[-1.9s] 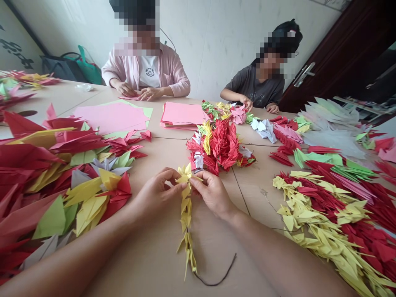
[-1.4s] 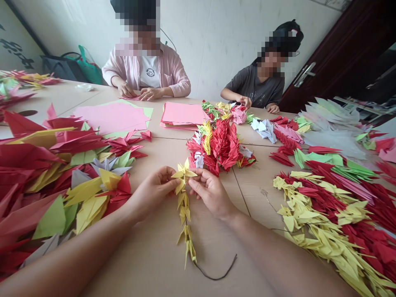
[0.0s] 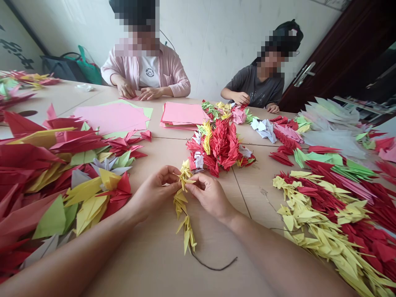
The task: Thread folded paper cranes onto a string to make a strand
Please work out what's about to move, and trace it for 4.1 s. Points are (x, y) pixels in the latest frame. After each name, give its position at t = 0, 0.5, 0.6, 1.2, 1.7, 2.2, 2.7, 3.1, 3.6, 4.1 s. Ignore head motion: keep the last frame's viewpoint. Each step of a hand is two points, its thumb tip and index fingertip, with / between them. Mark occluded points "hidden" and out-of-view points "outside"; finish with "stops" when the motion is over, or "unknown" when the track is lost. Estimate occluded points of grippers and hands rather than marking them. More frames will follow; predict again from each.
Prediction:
strand of yellow paper cranes on a dark string: (181, 205) (180, 203) (179, 202) (174, 206) (172, 201) (179, 202) (179, 202) (178, 203) (175, 199) (179, 197)
left hand: (187, 180)/(182, 178) (188, 183)/(183, 177) (187, 182)/(183, 176) (187, 192)/(185, 176) (185, 179)/(184, 173) (191, 180)/(186, 174) (188, 184)/(183, 171) (186, 184)/(180, 172) (180, 173)/(172, 166) (182, 174)/(177, 166)
right hand: (184, 185)/(184, 185) (184, 183)/(187, 187) (184, 182)/(187, 186) (184, 182)/(188, 187) (190, 179)/(192, 183) (186, 178)/(191, 184) (182, 182)/(188, 188) (183, 183)/(187, 188) (178, 199)/(182, 191) (184, 192)/(182, 193)

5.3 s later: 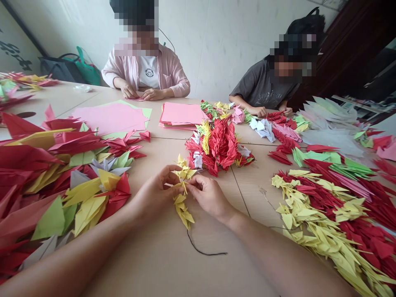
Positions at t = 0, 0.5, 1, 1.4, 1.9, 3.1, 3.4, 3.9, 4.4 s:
strand of yellow paper cranes on a dark string: (181, 194) (181, 195) (180, 194) (181, 194) (181, 193) (185, 181) (184, 180) (183, 181) (182, 183)
right hand: (184, 185)/(184, 187) (179, 185)/(185, 191) (182, 186)/(186, 190) (183, 185)/(187, 190) (182, 185)/(185, 191) (186, 181)/(191, 180) (182, 186)/(185, 181) (182, 180)/(182, 186) (181, 189)/(179, 190)

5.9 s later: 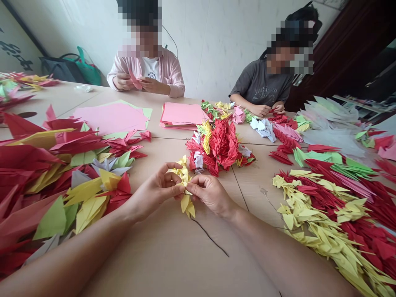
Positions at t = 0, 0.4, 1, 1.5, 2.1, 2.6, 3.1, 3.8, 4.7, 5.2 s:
strand of yellow paper cranes on a dark string: (185, 183) (184, 183) (184, 181) (183, 175) stops
left hand: (188, 184)/(183, 170) (187, 183)/(182, 169) (185, 181)/(183, 169) (188, 185)/(183, 166) (185, 180)/(180, 166) (186, 184)/(181, 163) (184, 179)/(178, 164) (179, 172)/(171, 161) (186, 179)/(180, 169) (187, 183)/(183, 171)
right hand: (183, 184)/(187, 191) (183, 185)/(186, 190) (184, 183)/(186, 188) (184, 182)/(183, 184) (181, 188)/(176, 177) (186, 187)/(186, 184) (183, 187)/(179, 186) (185, 185)/(187, 180) (184, 183)/(180, 186) (184, 183)/(185, 189)

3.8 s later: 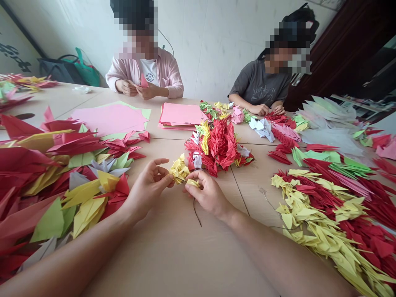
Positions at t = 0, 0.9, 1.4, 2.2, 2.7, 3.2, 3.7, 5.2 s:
left hand: (177, 172)/(170, 162) (184, 180)/(179, 169) (185, 183)/(181, 172) (179, 175)/(174, 167) (187, 185)/(181, 171) (184, 186)/(183, 171) (185, 183)/(182, 171) (188, 188)/(182, 170)
right hand: (184, 186)/(185, 181) (182, 184)/(178, 187) (183, 184)/(184, 190) (182, 194)/(178, 184) (184, 189)/(179, 180) (184, 186)/(183, 180) (184, 186)/(183, 179) (182, 190)/(188, 177)

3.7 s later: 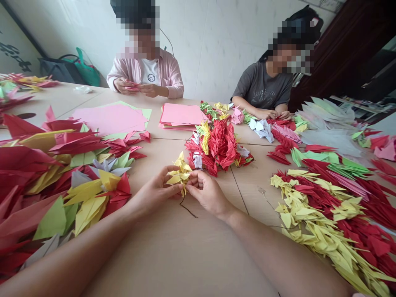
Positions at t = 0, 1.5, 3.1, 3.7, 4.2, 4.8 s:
strand of yellow paper cranes on a dark string: (181, 174) (182, 174) (182, 183) hidden hidden (209, 237)
right hand: (184, 185)/(183, 178) (183, 189)/(189, 177) (177, 214)/(180, 214) unknown

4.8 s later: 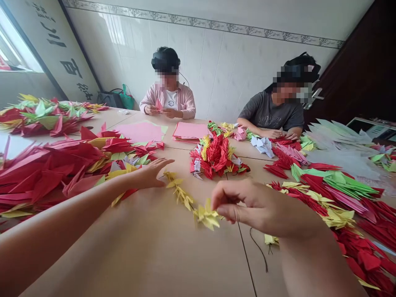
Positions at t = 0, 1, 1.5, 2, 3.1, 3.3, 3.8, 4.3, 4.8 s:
strand of yellow paper cranes on a dark string: (193, 208) (194, 206) (195, 209) (196, 201) (197, 202) (195, 200) (197, 200) (198, 201) (201, 204)
left hand: (164, 183)/(175, 161) (154, 172)/(167, 172) (159, 173)/(164, 174) (162, 180)/(170, 175) (170, 191)/(180, 189) (169, 190)/(177, 186) (177, 203)/(190, 187) (188, 214)/(202, 198) (202, 226)/(215, 206)
right hand: (215, 209)/(215, 213) (236, 224)/(238, 234) unknown

